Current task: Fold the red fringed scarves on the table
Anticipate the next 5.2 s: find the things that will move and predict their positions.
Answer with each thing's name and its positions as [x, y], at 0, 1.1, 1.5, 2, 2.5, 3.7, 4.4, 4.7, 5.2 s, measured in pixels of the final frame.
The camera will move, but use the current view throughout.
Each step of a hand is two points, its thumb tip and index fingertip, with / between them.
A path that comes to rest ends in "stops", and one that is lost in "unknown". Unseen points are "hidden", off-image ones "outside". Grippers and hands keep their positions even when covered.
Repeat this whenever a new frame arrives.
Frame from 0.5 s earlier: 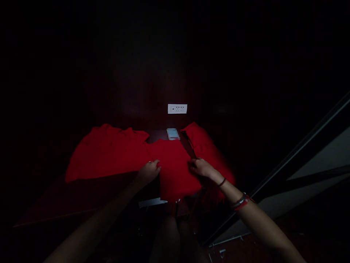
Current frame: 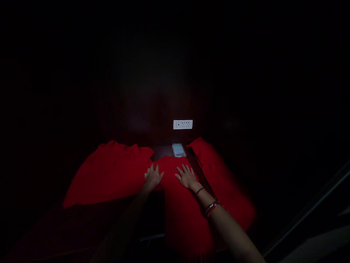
red fringed scarf: [171, 178] [170, 176] [166, 175] [168, 176] [171, 176] [176, 176] [184, 174] [187, 173] [187, 171]
left hand: [163, 172]/[157, 165] [152, 168]/[153, 160] [154, 171]/[153, 159] [152, 166]/[151, 159] [154, 176]/[151, 164] [169, 181]/[166, 170] [184, 176]/[184, 172] [192, 176]/[191, 171] [189, 176]/[187, 170]
right hand: [175, 175]/[177, 167] [177, 165]/[179, 159] [159, 183]/[164, 171] [164, 175]/[164, 173] [205, 158]/[205, 153] [206, 194]/[197, 177] [239, 192]/[236, 197] [225, 184]/[219, 180] [218, 175]/[218, 173]

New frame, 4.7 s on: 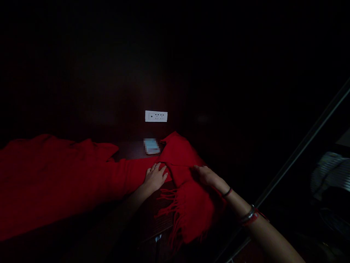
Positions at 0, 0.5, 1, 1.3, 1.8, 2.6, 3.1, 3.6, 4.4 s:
left hand: [167, 172]/[166, 166] [163, 172]/[161, 166] [163, 172]/[164, 165] [162, 171]/[163, 165] [170, 179]/[173, 178] [167, 178]/[172, 179] [162, 168]/[166, 169] [166, 171]/[169, 166] [165, 169]/[161, 160]
right hand: [200, 175]/[195, 172] [194, 167]/[194, 165] [204, 195]/[200, 194] [224, 189]/[215, 195] [204, 172]/[200, 166] [214, 182]/[205, 169] [223, 192]/[207, 180] [196, 168]/[199, 164] [184, 159]/[181, 155]

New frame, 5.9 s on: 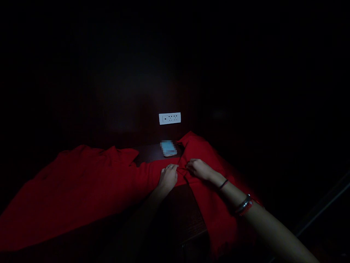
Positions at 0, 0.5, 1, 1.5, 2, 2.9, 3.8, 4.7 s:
right hand: [188, 167]/[188, 170] [209, 148]/[208, 141] [199, 151]/[199, 145] [194, 179]/[188, 167] [225, 179]/[217, 168] [192, 183]/[187, 177] [224, 195]/[223, 200] [199, 178]/[195, 167]

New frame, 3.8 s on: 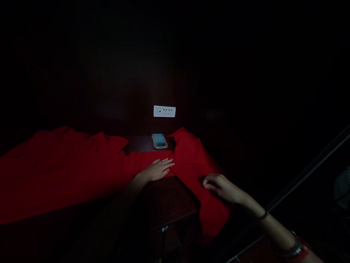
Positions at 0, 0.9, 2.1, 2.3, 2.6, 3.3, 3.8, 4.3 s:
left hand: [169, 170]/[175, 165] [168, 166]/[170, 160] [159, 163]/[161, 155] [160, 163]/[162, 157] [160, 163]/[163, 156] [170, 170]/[176, 165] stops
right hand: [206, 187]/[205, 191] [185, 171]/[184, 161] [176, 167]/[170, 167] [178, 162]/[172, 162] [184, 163]/[177, 166] [195, 186]/[192, 179] [204, 181]/[201, 181] unknown

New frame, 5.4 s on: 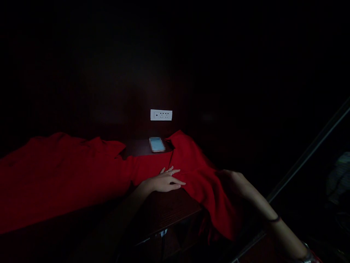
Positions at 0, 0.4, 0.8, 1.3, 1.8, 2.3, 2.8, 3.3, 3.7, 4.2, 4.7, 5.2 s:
red fringed scarf: [157, 164] [158, 166] [156, 165] [156, 164] [155, 165] [154, 163] [155, 166] [155, 165] [155, 164] [154, 165] [152, 168] [145, 167]
left hand: [181, 186]/[185, 185] [181, 177]/[185, 174] unknown
right hand: [224, 178]/[216, 174] [204, 169]/[203, 159] [191, 164]/[193, 156] [188, 171]/[188, 162] [184, 153]/[184, 146] [200, 187]/[200, 175] [219, 178]/[214, 169] [228, 176]/[222, 168] [201, 190]/[199, 176] [193, 178]/[195, 167] [171, 171]/[171, 164] [101, 182]/[103, 167]

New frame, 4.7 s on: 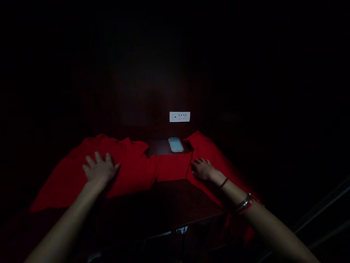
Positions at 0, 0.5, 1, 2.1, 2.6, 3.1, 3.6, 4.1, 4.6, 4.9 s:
red fringed scarf: [172, 167] [166, 166] [163, 164] [186, 156] [195, 166] [196, 166] [198, 167] [193, 166] [174, 188] [184, 185]
left hand: [121, 162]/[110, 154] [91, 172]/[87, 164] [109, 155]/[112, 147] [158, 154]/[154, 148] [179, 173]/[170, 158] [171, 164]/[163, 155] [173, 169]/[169, 154] [160, 163]/[161, 154] [137, 182]/[136, 169] unknown
right hand: [190, 171]/[190, 164] [132, 176]/[133, 164] [132, 163]/[132, 148] [214, 132]/[211, 129] unknown

